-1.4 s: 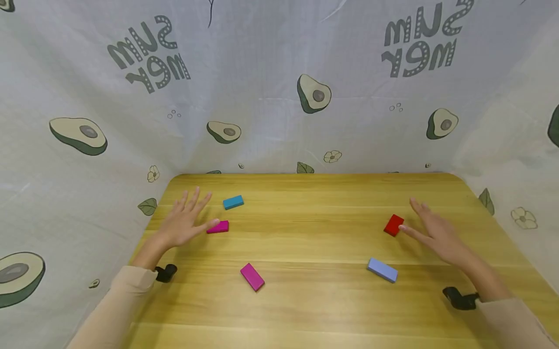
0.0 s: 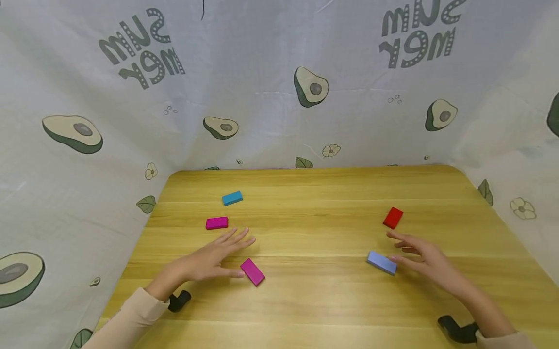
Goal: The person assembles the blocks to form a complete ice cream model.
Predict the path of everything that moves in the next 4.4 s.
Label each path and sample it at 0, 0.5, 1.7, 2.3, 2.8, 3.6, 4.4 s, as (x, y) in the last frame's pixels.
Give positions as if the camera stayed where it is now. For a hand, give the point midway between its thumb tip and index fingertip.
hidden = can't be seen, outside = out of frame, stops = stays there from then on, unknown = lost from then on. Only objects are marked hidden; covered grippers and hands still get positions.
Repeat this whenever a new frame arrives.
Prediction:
magenta block: (252, 272) (252, 272) (253, 272) (259, 263) (261, 259) (268, 252) (274, 249)
light periwinkle block: (382, 263) (382, 263) (381, 262) (381, 262) (377, 260) (365, 257) (352, 255)
left hand: (258, 257) (262, 266) (260, 269) (264, 262) (266, 259) (274, 254) (280, 250)
right hand: (400, 246) (401, 259) (401, 269) (399, 269) (395, 269) (384, 266) (369, 265)

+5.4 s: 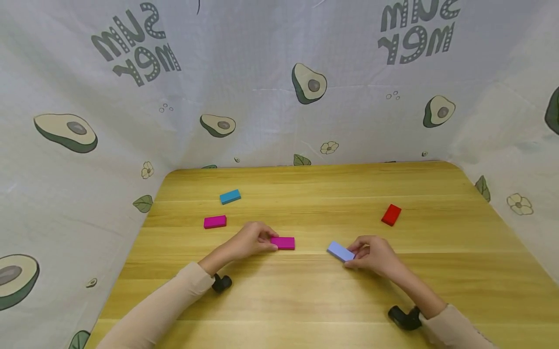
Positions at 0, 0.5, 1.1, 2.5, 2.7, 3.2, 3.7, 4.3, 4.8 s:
magenta block: (282, 243) (288, 242) (293, 241) (303, 238) (303, 238) (305, 237) stops
light periwinkle block: (341, 253) (337, 253) (331, 253) (321, 254) (321, 254) (318, 255) (314, 254) stops
left hand: (289, 245) (295, 244) (300, 243) (310, 242) stops
right hand: (358, 262) (355, 262) (348, 263) (336, 266) (335, 265) (333, 266) (330, 266) stops

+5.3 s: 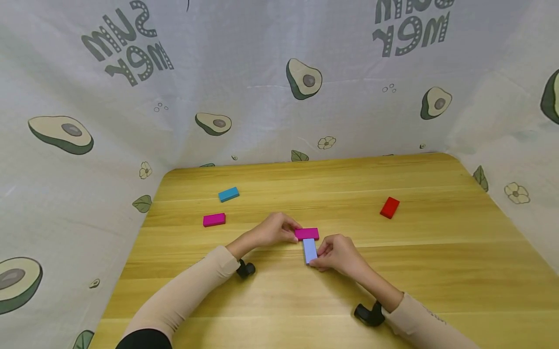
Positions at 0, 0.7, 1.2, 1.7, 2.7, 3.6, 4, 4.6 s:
right hand: (325, 263) (325, 263) (327, 262) (337, 247) (381, 207) (406, 193) (408, 199) (407, 201)

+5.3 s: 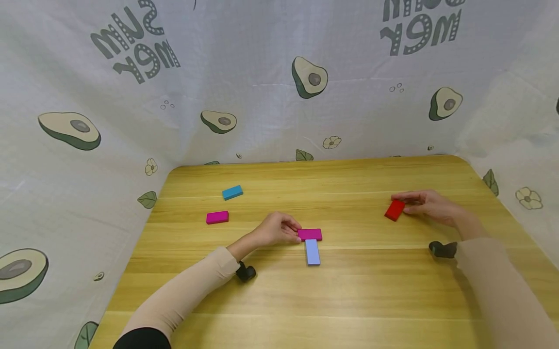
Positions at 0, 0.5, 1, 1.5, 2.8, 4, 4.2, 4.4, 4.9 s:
red block: (395, 209) (392, 209) (389, 208) (384, 208) (362, 213) (348, 214) (346, 214) (342, 216) (338, 218)
right hand: (410, 205) (411, 207) (410, 207) (405, 209) (383, 215) (369, 216) (366, 216) (363, 217) (358, 219)

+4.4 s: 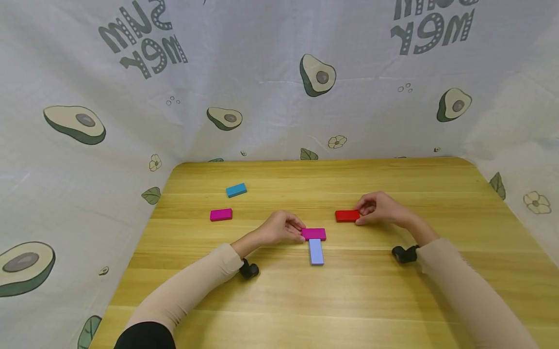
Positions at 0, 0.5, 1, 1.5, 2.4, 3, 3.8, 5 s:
red block: (348, 216) (343, 218) (337, 221) (333, 222) (329, 222) (325, 222) (321, 223) (315, 222)
right hand: (368, 218) (363, 220) (357, 222) (353, 223) (349, 224) (345, 225) (341, 225) (336, 224)

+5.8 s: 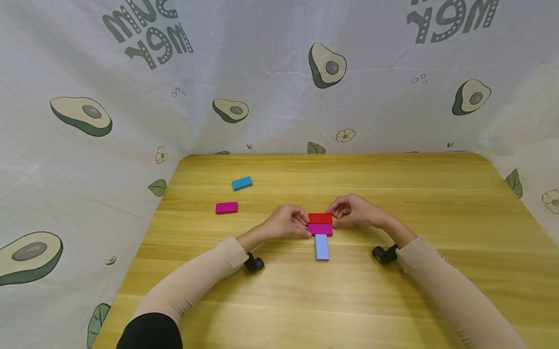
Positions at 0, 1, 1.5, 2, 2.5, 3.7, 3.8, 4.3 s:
left hand: (320, 231) (320, 231) (320, 231) (320, 232) (320, 232) (296, 209) (292, 205) (268, 194)

